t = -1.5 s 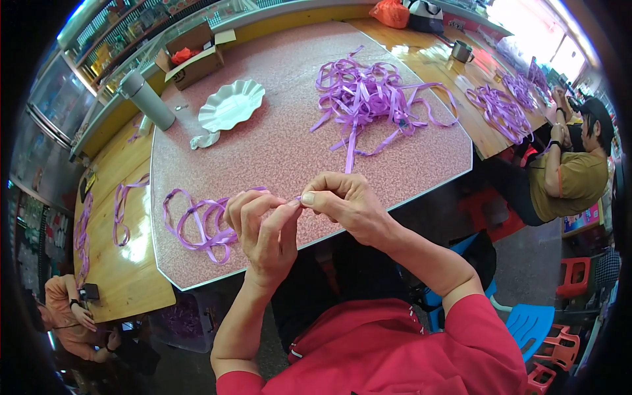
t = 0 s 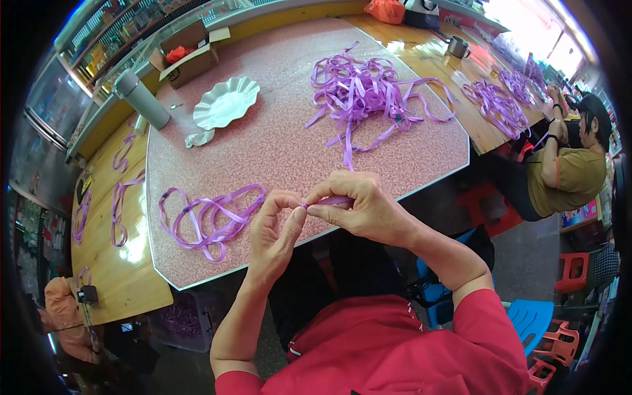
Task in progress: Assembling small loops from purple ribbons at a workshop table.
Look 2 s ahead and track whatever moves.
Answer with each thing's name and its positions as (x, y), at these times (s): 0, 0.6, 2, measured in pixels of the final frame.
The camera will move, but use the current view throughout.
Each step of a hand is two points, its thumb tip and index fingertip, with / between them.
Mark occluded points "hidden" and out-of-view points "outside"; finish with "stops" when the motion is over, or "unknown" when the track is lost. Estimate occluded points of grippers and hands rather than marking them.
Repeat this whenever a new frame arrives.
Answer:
purple ribbon strand: (329, 201) (329, 204) (322, 240)
left hand: (305, 211)/(301, 208) (310, 217)/(306, 211) (348, 208)/(353, 186)
right hand: (317, 212)/(315, 202) (322, 214)/(318, 205) (340, 236)/(349, 232)

